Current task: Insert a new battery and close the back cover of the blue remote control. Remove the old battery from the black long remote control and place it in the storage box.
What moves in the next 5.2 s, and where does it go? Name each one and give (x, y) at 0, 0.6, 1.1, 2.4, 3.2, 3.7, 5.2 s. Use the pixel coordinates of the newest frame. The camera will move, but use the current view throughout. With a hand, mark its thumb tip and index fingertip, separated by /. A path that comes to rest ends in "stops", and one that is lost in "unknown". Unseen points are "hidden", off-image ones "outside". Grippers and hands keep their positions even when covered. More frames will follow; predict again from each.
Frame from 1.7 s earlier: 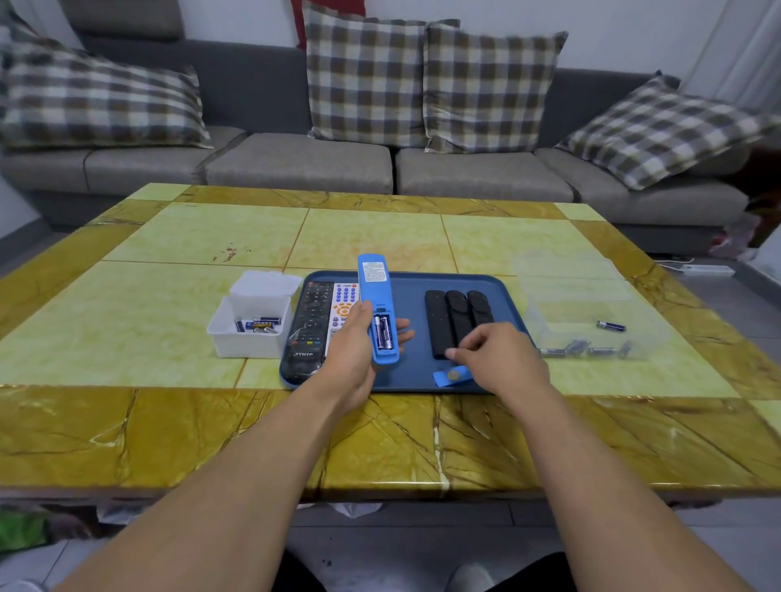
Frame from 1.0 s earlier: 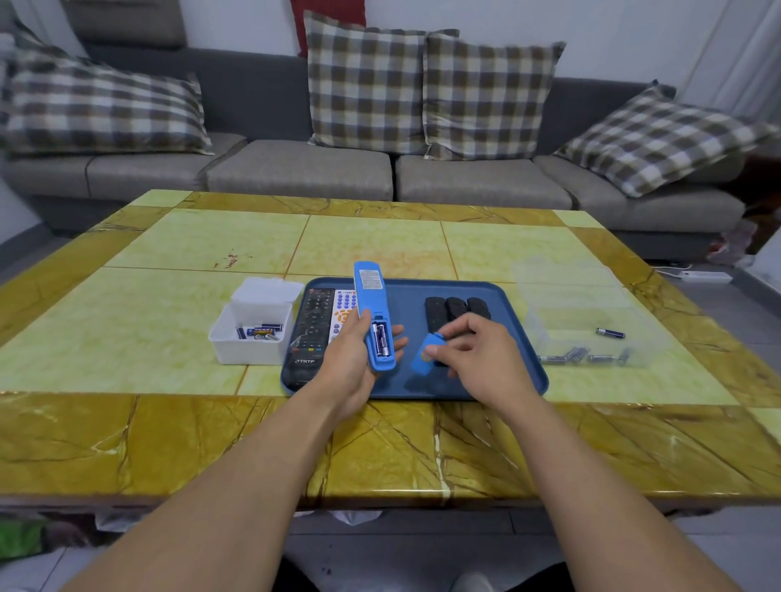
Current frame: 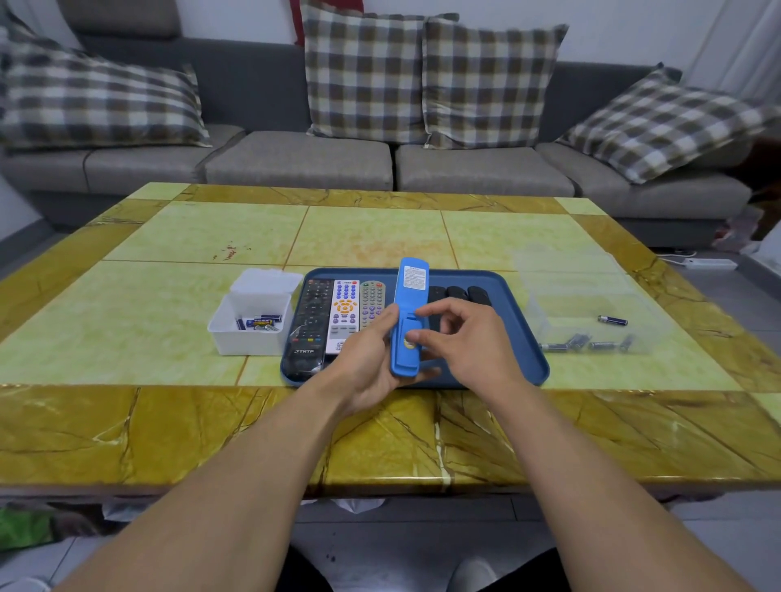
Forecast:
blue remote with white button face: (409, 315) (400, 304) (409, 314) (397, 295) stops
long black remote: (437, 295) (437, 295) (437, 295) (410, 306) (345, 282) (329, 287) (333, 297)
left hand: (392, 308)/(422, 309) (388, 305)/(408, 293) (368, 328)/(372, 299) (397, 351)/(396, 323) (390, 297)/(393, 295) (379, 303)/(373, 298) (356, 288)/(396, 302)
right hand: (410, 333)/(416, 314) (406, 323)/(414, 313) (410, 330)/(424, 308) (431, 350)/(438, 340) (413, 306)/(412, 309) (400, 307)/(401, 304) (372, 333)/(362, 320)

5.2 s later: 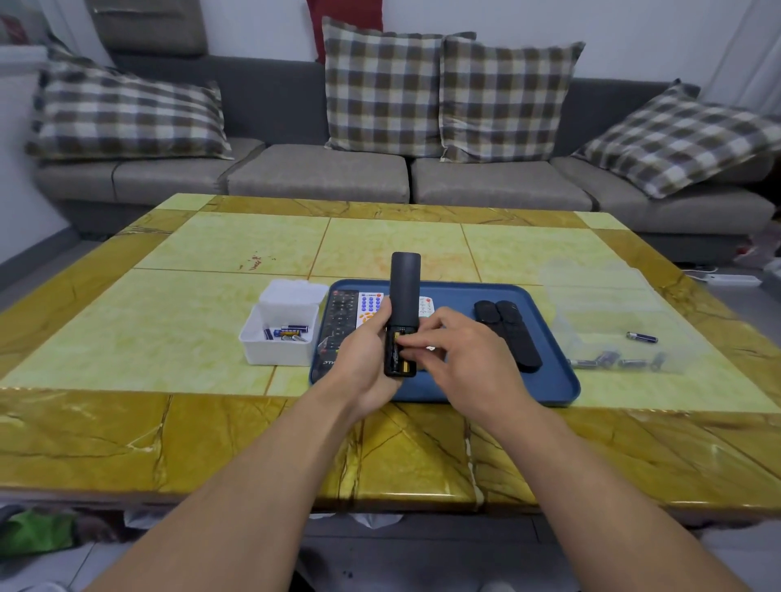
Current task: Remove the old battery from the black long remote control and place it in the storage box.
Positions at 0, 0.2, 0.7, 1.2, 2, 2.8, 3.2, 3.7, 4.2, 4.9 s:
long black remote: (403, 314) (406, 315) (407, 313) (402, 318) (412, 325) (412, 329) (418, 325) (412, 322) (407, 316) (416, 324)
black and gold battery: (395, 358) (399, 359) (401, 354) (396, 360) (401, 363) (401, 370) (413, 356) (430, 337) (453, 357) hidden
black and gold battery: (405, 363) (408, 364) (411, 361) (406, 366) (410, 369) (409, 375) (418, 373) (416, 367) (403, 359) (410, 355)
left hand: (388, 300)/(426, 315) (391, 302)/(427, 314) (393, 301)/(427, 313) (387, 304)/(418, 316) (404, 311)/(431, 324) (403, 315)/(427, 324) (410, 310)/(436, 325) (405, 308)/(435, 322) (403, 298)/(421, 313) (410, 306)/(428, 325)
right hand: (406, 346)/(395, 333) (407, 344)/(397, 331) (412, 339)/(402, 331) (403, 334)/(392, 331) (421, 334)/(407, 341) (407, 341)/(406, 342) (421, 339)/(416, 331) (413, 346)/(414, 324) (446, 345)/(420, 334) (405, 365)/(393, 360)

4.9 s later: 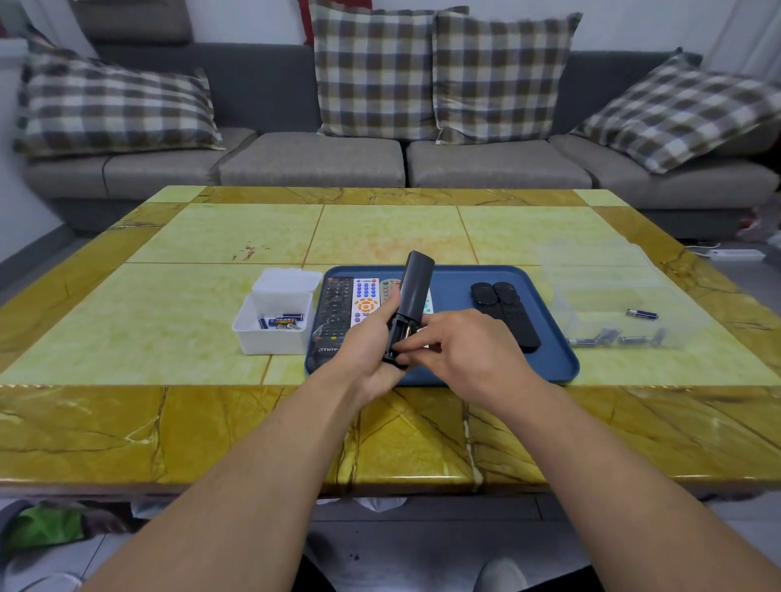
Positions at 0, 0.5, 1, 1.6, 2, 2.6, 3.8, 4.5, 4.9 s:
long black remote: (410, 308) (405, 320) (419, 325) (418, 320) (412, 315) (412, 286) (405, 308) (420, 321) (413, 318)
black and gold battery: (405, 339) (398, 347) (403, 368) (405, 358) (406, 352) (422, 329) (401, 338) hidden hidden
left hand: (403, 290)/(423, 309) (403, 299)/(421, 314) (415, 307)/(443, 325) (416, 304)/(434, 317) (403, 295)/(431, 314) (398, 279)/(432, 288) (401, 287)/(418, 307) (420, 306)/(436, 328) (416, 300)/(431, 321)
right hand: (399, 349)/(387, 345) (394, 358)/(383, 359) (408, 361)/(397, 352) (413, 369)/(404, 369) (415, 347)/(407, 330) (427, 307)/(428, 316) (396, 353)/(383, 347) (407, 371)/(395, 368) (406, 366)/(398, 364)

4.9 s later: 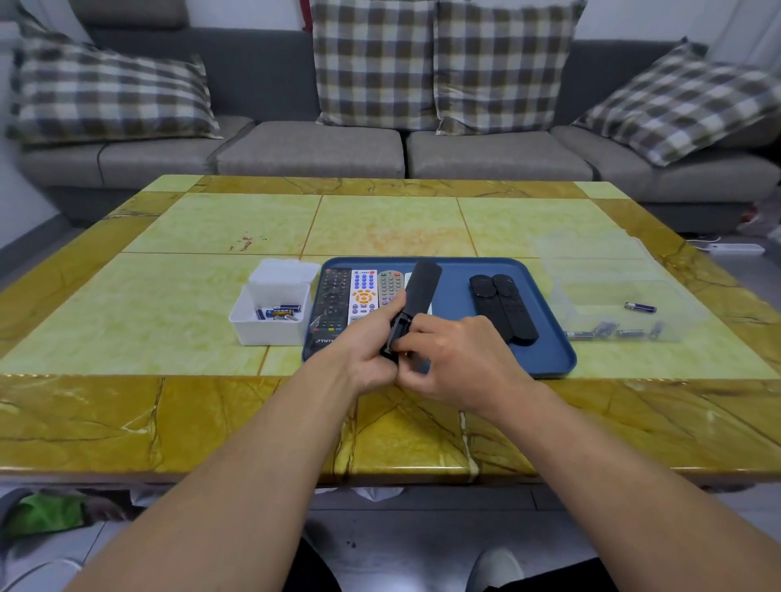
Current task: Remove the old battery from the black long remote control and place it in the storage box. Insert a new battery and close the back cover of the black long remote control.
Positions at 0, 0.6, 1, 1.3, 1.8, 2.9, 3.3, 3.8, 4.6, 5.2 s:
long black remote: (411, 310) (412, 320) (410, 323) (376, 302) (237, 286) (329, 275) (487, 285) (517, 277) (485, 272) (429, 295)
black and gold battery: hidden hidden hidden (414, 290) (359, 287) hidden hidden hidden hidden hidden
blue and silver battery: hidden hidden hidden hidden hidden hidden hidden hidden (583, 303) (526, 277)
left hand: (414, 292)/(429, 313) (416, 310)/(422, 327) (411, 313)/(419, 333) (369, 282)/(395, 301) (216, 275)/(250, 278) (314, 264)/(349, 275) (483, 278)/(499, 279) (512, 271)/(520, 274) (478, 267)/(495, 266) (425, 290)/(438, 290)
right hand: (403, 358)/(396, 356) (396, 369)/(385, 362) (385, 359)/(374, 357) (425, 273)/(418, 276) (347, 303)/(333, 286) (406, 243)/(389, 246) (625, 284)/(607, 284) (596, 318)/(604, 317) (591, 309)/(593, 308) (524, 276)/(515, 263)

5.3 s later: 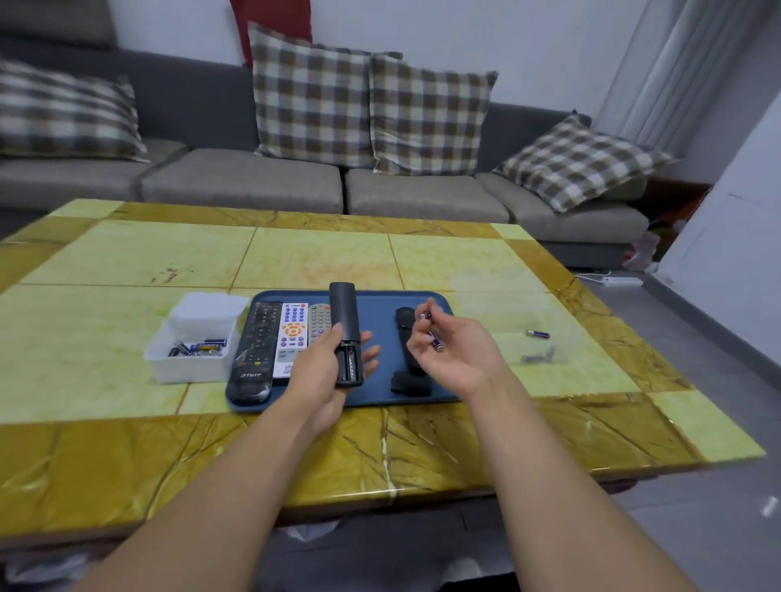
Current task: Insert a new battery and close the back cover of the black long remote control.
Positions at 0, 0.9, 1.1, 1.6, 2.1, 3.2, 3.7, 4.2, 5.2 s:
long black remote: (345, 333) (358, 325) (354, 327) (343, 327) (346, 323) (353, 315) (320, 329) (315, 331) (303, 335)
black battery cover: (410, 385) (410, 385) (410, 385) (410, 385) (410, 385) hidden (408, 383) (389, 381) (373, 335)
blue and silver battery: (426, 316) (356, 351) (353, 357) (348, 359) (352, 355) (356, 346) (339, 362) (342, 358) (335, 354)
blue and silver battery: (436, 342) hidden hidden (396, 322) (371, 342) (363, 344) (345, 358) (348, 352) (339, 347)
left hand: (340, 328)/(355, 329) (362, 331)/(382, 322) (361, 342)/(371, 319) (346, 334)/(355, 317) (349, 335)/(361, 315) (353, 334)/(363, 311) (356, 347)/(341, 330) (340, 336)/(338, 329) (314, 326)/(322, 324)
right hand: (424, 314)/(420, 305) (350, 355)/(366, 332) (353, 356)/(376, 333) (384, 326)/(387, 324) (366, 350)/(370, 340) (357, 364)/(393, 358) (407, 391)/(419, 372) (385, 393)/(408, 379) (383, 362)/(376, 339)

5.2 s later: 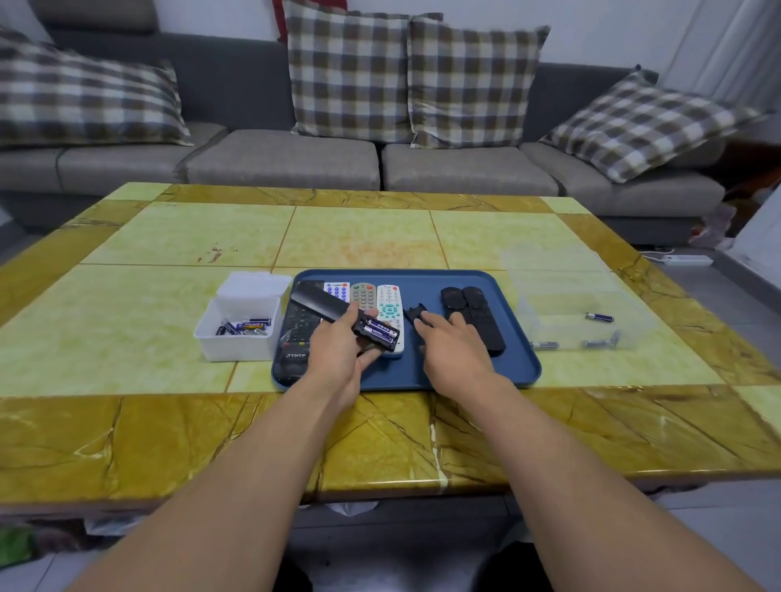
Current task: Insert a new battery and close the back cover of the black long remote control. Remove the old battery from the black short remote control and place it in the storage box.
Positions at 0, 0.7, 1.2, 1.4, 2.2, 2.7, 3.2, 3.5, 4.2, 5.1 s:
long black remote: (345, 315) (332, 314) (335, 313) (334, 313) (358, 319) (360, 315) (368, 309) (373, 309) (377, 309) (417, 319)
black battery cover: (416, 316) (414, 342) (420, 353) (423, 357) (425, 320) (403, 320) (409, 332) (410, 335) (410, 339) hidden
left hand: (356, 306)/(364, 304) (357, 316)/(362, 308) (354, 317)/(363, 310) (352, 318)/(361, 310) (386, 318)/(391, 317) (390, 305)/(398, 306) (389, 318)/(385, 294) (397, 321)/(396, 299) (397, 323)/(405, 315) (399, 346)/(396, 325)
right hand: (428, 345)/(419, 320) (427, 357)/(421, 340) (433, 365)/(438, 360) (438, 371)/(439, 360) (434, 321)/(431, 315) (416, 318)/(403, 306) (415, 327)/(422, 327) (414, 330)/(422, 331) (400, 353)/(409, 318) (411, 327)/(429, 311)

